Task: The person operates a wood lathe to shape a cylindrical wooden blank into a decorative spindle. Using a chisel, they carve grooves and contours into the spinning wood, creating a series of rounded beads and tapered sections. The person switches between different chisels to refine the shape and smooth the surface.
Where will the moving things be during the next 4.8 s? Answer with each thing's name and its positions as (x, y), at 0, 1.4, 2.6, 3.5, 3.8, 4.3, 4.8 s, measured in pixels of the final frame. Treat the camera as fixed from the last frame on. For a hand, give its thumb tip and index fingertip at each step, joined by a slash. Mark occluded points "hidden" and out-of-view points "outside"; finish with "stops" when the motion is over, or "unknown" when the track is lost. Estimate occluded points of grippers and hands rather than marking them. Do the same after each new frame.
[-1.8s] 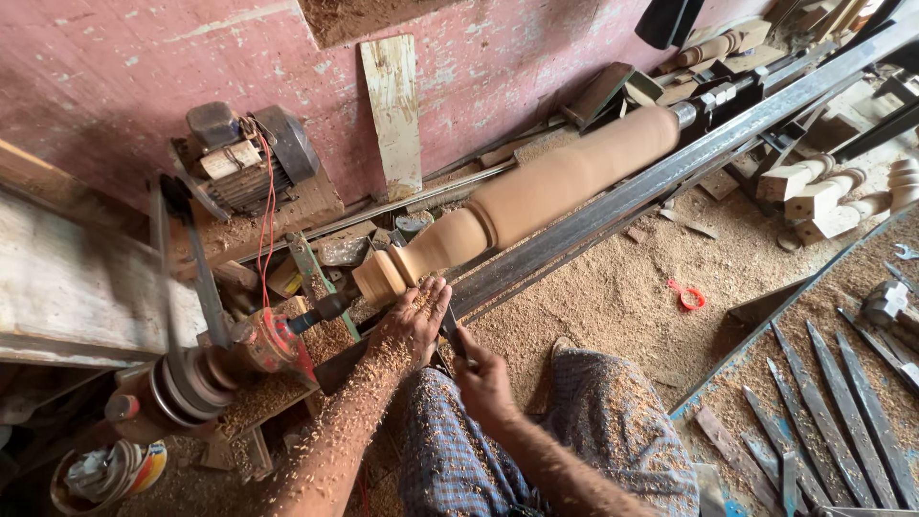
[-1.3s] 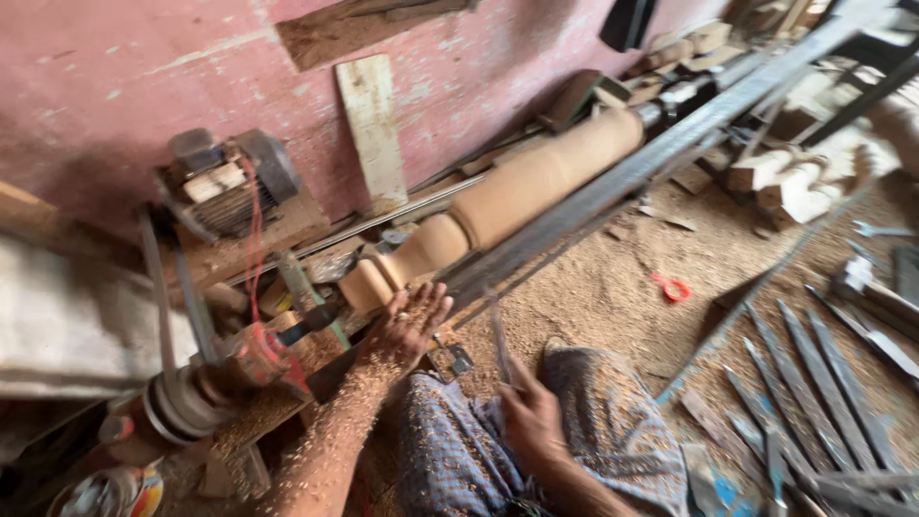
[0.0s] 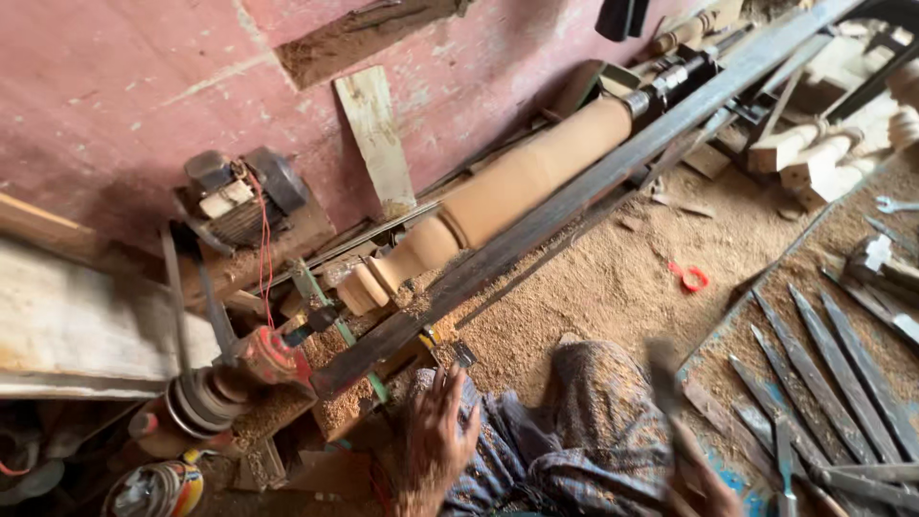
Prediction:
wide flat chisel: (669, 402) (461, 351) (450, 355) (455, 357) (453, 353) (458, 348) (460, 347)
left hand: (480, 407)/(455, 366) (446, 338)/(435, 301) (426, 317)/(425, 300) (431, 319)/(434, 294) (428, 315)/(437, 293) (427, 316)/(440, 289) (435, 311)/(437, 295)
right hand: (653, 457)/(656, 411) (457, 381)/(461, 331) (446, 380)/(451, 333) (449, 377)/(456, 332) (451, 378)/(455, 332) (456, 375)/(460, 329) (461, 376)/(462, 332)

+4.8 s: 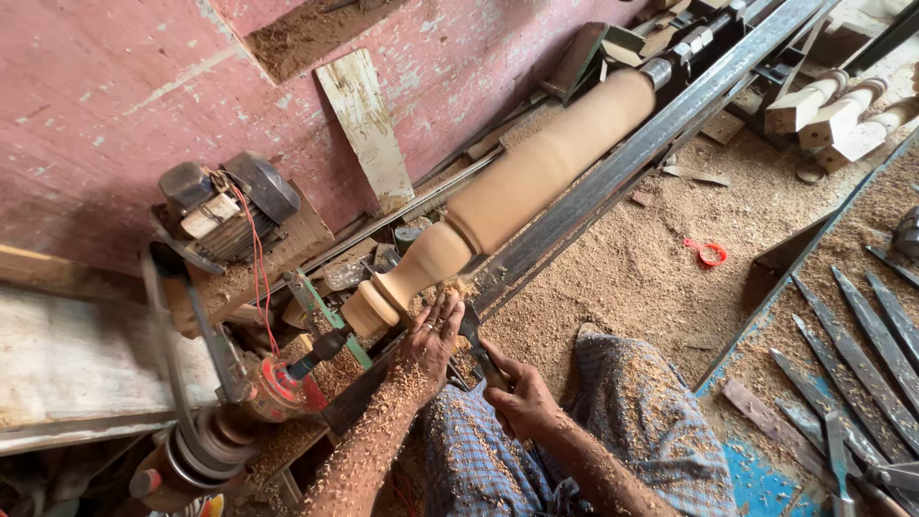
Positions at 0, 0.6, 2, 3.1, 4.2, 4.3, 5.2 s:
wide flat chisel: (485, 359) (494, 361) (504, 349) (540, 312) (499, 359) (498, 362) (481, 369)
left hand: (455, 319)/(456, 302) (458, 322)/(457, 303) (467, 309)/(444, 309) (487, 291)/(456, 290) (461, 318)/(468, 304) stops
right hand: (489, 394)/(486, 344) (497, 391)/(494, 339) (514, 382)/(504, 335) (557, 332)/(532, 307) (494, 378)/(495, 336) (492, 382)/(495, 338) (478, 392)/(484, 344)

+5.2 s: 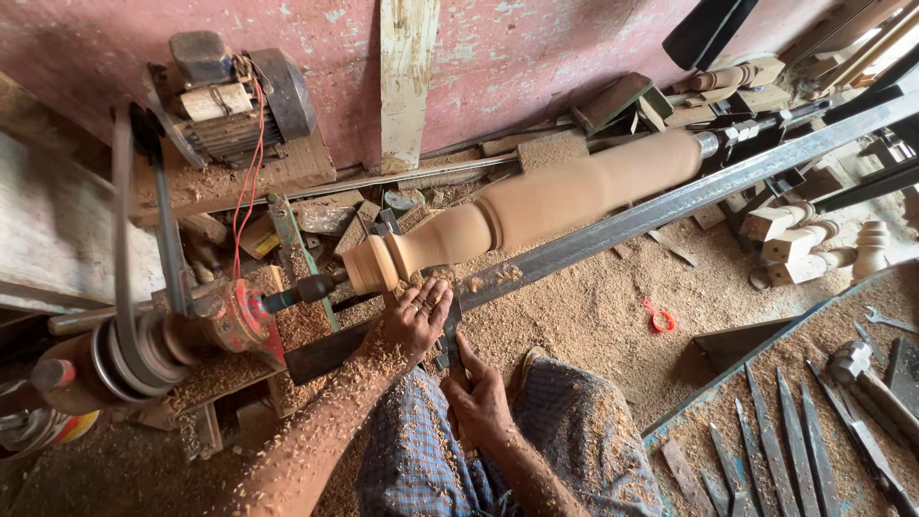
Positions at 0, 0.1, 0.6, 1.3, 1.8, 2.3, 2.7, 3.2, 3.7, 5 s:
wide flat chisel: (455, 359) (455, 360) (456, 362) (462, 356) (459, 360) (468, 360) (471, 358) (466, 360) (459, 361) (442, 395)
left hand: (444, 298)/(446, 285) (443, 300)/(448, 288) (447, 303)/(453, 290) (440, 304)/(455, 285) (442, 306)/(454, 291) (441, 312)/(463, 287) (440, 317)/(459, 288) (445, 315)/(456, 295) (443, 304)/(439, 292) (384, 353)/(408, 333)
right hand: (448, 381)/(466, 336) (447, 381)/(466, 335) (449, 380)/(468, 335) (452, 380)/(472, 335) (452, 384)/(468, 336) (456, 382)/(473, 335) (457, 383)/(474, 336) (456, 384)/(473, 337) (449, 386)/(464, 335) (429, 420)/(435, 366)

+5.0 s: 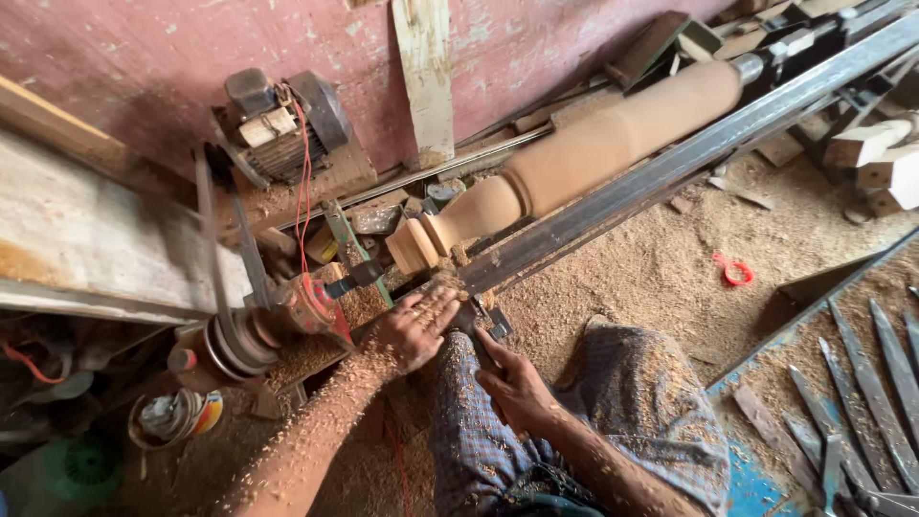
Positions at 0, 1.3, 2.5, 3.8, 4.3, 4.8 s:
narrow turning chisel: (830, 481) (830, 481) (830, 481) (471, 323) stops
wide flat chisel: (481, 349) (642, 365) outside (821, 443) stops
left hand: (435, 323)/(454, 302) (501, 386)/(501, 353) (531, 412)/(527, 388) (447, 298)/(456, 276) (450, 298)/(460, 278) (447, 311)/(456, 283)
right hand: (481, 379)/(484, 332) (629, 388)/(611, 349) (787, 492)/(800, 477) (487, 348)/(479, 310) (486, 341)/(481, 311) (489, 339)/(483, 307)

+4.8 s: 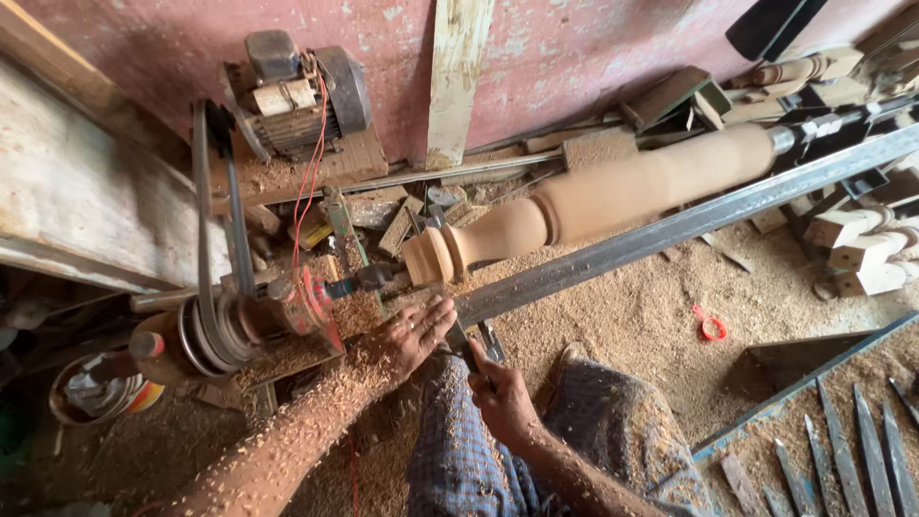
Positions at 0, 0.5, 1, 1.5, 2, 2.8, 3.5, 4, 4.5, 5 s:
narrow turning chisel: (467, 355) (473, 371) (456, 374) (465, 357) (473, 368) (489, 390) (465, 396) (459, 376) (466, 369) (468, 369)
left hand: (432, 339)/(447, 311) (425, 336)/(448, 313) (438, 345)/(447, 309) (435, 339)/(440, 307) (478, 355)/(497, 331) (407, 355)/(426, 315) (442, 342)/(448, 309) (443, 364)/(457, 311) (443, 345)/(458, 308) (422, 307)/(432, 282)
right hand: (478, 379)/(474, 342) (484, 384)/(475, 350) (464, 389)/(462, 354) (483, 365)/(471, 336) (508, 394)/(503, 356) (457, 398)/(455, 361) (459, 406)/(460, 360) (457, 394)/(467, 355) (458, 399)/(468, 354) (478, 375)/(466, 351)

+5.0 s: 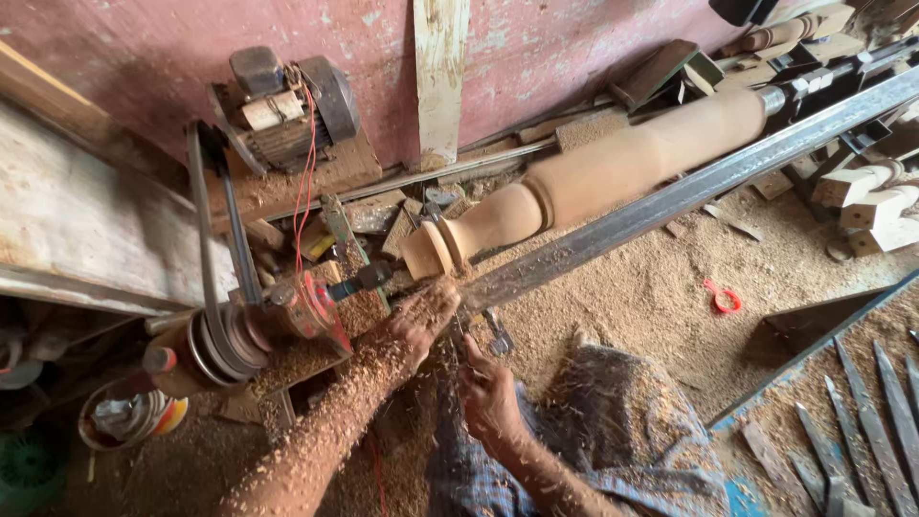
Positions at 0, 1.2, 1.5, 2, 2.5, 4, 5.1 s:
narrow turning chisel: (461, 349) (458, 355) (466, 340) (464, 331) (470, 327) (450, 338) (441, 343)
left hand: (418, 299)/(424, 272) (392, 318)/(426, 278) (398, 303)/(426, 280) (379, 325)/(414, 284) (372, 359)/(389, 313) (418, 315)/(438, 292) (422, 310)/(439, 286)
right hand: (478, 360)/(465, 338) (464, 361)/(454, 349) (472, 362)/(463, 343) (479, 352)/(468, 321) (481, 353)/(471, 322) (454, 369)/(453, 336) (434, 363)/(443, 329)

